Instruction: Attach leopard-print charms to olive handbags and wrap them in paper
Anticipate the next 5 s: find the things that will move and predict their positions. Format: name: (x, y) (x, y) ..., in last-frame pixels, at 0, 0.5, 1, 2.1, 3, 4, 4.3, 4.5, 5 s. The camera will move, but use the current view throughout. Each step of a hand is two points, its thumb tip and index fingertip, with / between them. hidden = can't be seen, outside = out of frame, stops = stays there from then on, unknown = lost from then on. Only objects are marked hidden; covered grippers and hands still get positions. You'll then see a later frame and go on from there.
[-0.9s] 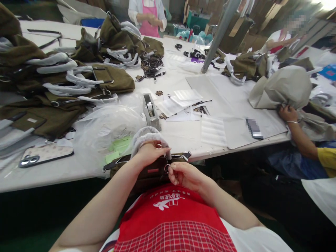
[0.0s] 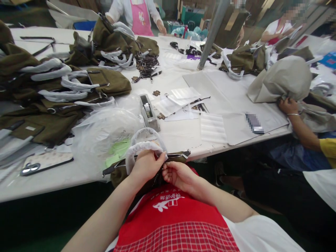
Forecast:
olive handbag with white-wrapped handles: (144, 174) (147, 174) (151, 165) (144, 177) (140, 176) (140, 169) (139, 169) (141, 172) (138, 175)
leopard-print charm with cord: (162, 172) (161, 174) (168, 172) (151, 168) (150, 170) (163, 176) (163, 176) (163, 176) (160, 175)
left hand: (164, 152)/(160, 158) (158, 152)/(156, 155) (170, 168)/(173, 166) (153, 158)/(152, 163) (148, 157)/(148, 168) (171, 144)/(170, 144) (175, 146)/(173, 146) (178, 148)/(176, 147) (168, 153)/(169, 156)
right hand: (166, 164)/(165, 168) (170, 161)/(166, 165) (178, 165)/(173, 162) (170, 155)/(174, 160) (176, 141)/(175, 142) stops

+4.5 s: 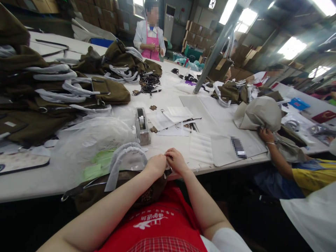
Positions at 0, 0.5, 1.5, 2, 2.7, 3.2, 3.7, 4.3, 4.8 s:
leopard-print charm with cord: (147, 195) (143, 192) (136, 187) (139, 191) (143, 191) (142, 196) (141, 200) (143, 197) (141, 195)
left hand: (166, 164)/(164, 163) (154, 168)/(154, 172) (148, 202)/(152, 200) (133, 198)/(130, 211) (144, 188)/(144, 183) (145, 189)/(145, 189) (145, 193)/(146, 189) (145, 193)/(146, 190) (145, 190)/(146, 191)
right hand: (167, 157)/(163, 158) (166, 157)/(164, 157) (159, 186)/(155, 198) (177, 174)/(179, 162) (156, 185)/(153, 187) (154, 187)/(151, 189) (154, 188)/(152, 191) (152, 189)/(150, 192) (151, 188)/(148, 192)

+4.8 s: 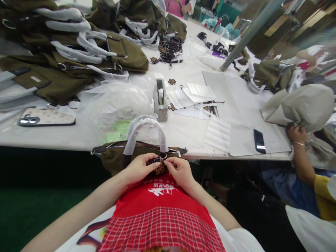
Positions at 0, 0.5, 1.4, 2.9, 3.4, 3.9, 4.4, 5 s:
left hand: (162, 164)/(162, 164) (160, 159)/(162, 166) (161, 165)/(160, 163) (159, 158)/(161, 153) (160, 159)/(162, 153) (161, 158)/(164, 158) (160, 154)/(158, 155) (163, 167)/(164, 173)
right hand: (166, 162)/(163, 165) (166, 163)/(163, 164) (164, 163)/(163, 166) (165, 159)/(162, 160) (164, 156)/(163, 160) (165, 157)/(164, 161) (165, 168)/(163, 161) (165, 172)/(165, 172)

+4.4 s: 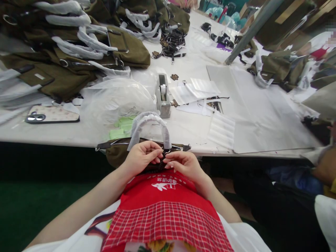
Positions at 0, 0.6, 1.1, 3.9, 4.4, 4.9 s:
leopard-print charm with cord: (160, 163) hidden hidden (154, 151) (157, 164) (154, 165)
white wrapping paper sheet: (222, 131) (222, 131) (222, 131) (166, 161) (169, 169) (180, 163)
left hand: (163, 151)/(161, 151) (166, 163)/(167, 169) (167, 167)/(166, 172) (154, 153)/(156, 151) (159, 161)/(157, 159) (158, 160)/(155, 159)
right hand: (169, 164)/(166, 158) (169, 169)/(168, 168) (168, 170)/(168, 171) (174, 179)/(170, 175) (177, 159)/(183, 147) (195, 157)/(193, 154)

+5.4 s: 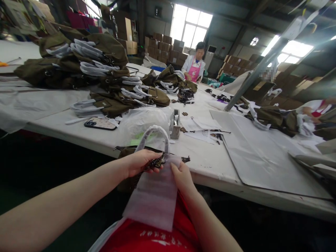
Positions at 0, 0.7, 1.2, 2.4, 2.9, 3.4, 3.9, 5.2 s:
leopard-print charm with cord: (156, 162) (163, 166) (163, 167) hidden hidden hidden hidden hidden
white wrapping paper sheet: (155, 195) (152, 180) (158, 179) (153, 177) (155, 186) (152, 190) (154, 199) (152, 176)
left hand: (165, 155)/(163, 162) (154, 156)/(151, 153) (168, 163)/(169, 160) (162, 162)/(162, 162) (160, 163)/(162, 167) (161, 161)/(162, 156) (164, 170)/(166, 151) (163, 159)/(163, 166)
right hand: (171, 164)/(168, 164) (167, 158)/(166, 158) (172, 165)/(173, 168) (163, 159)/(163, 168) (161, 158)/(161, 167) (162, 159)/(161, 167) (167, 158)/(164, 170) (162, 173)/(161, 171)

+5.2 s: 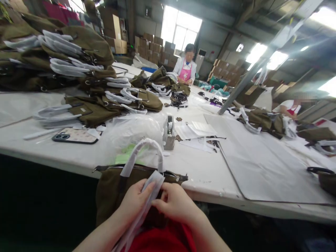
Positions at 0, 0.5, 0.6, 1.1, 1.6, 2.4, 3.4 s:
white wrapping paper sheet: (143, 206) (148, 198) (148, 196) (152, 189) (143, 208) (146, 198) (147, 197)
piece of clear tape: hidden (169, 132) (169, 131) (171, 142) (160, 177) hidden hidden
right hand: (155, 201)/(154, 198) (169, 133)/(168, 136) (169, 133)/(168, 135) (173, 142)/(172, 147) (162, 180)/(161, 187) (160, 184)/(158, 190) (145, 189)/(144, 201)

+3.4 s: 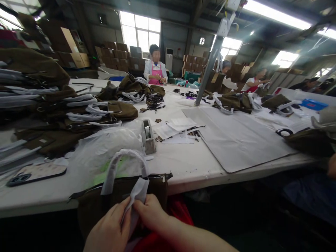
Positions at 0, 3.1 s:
right hand: (129, 200)/(132, 211) (196, 108)/(192, 110)

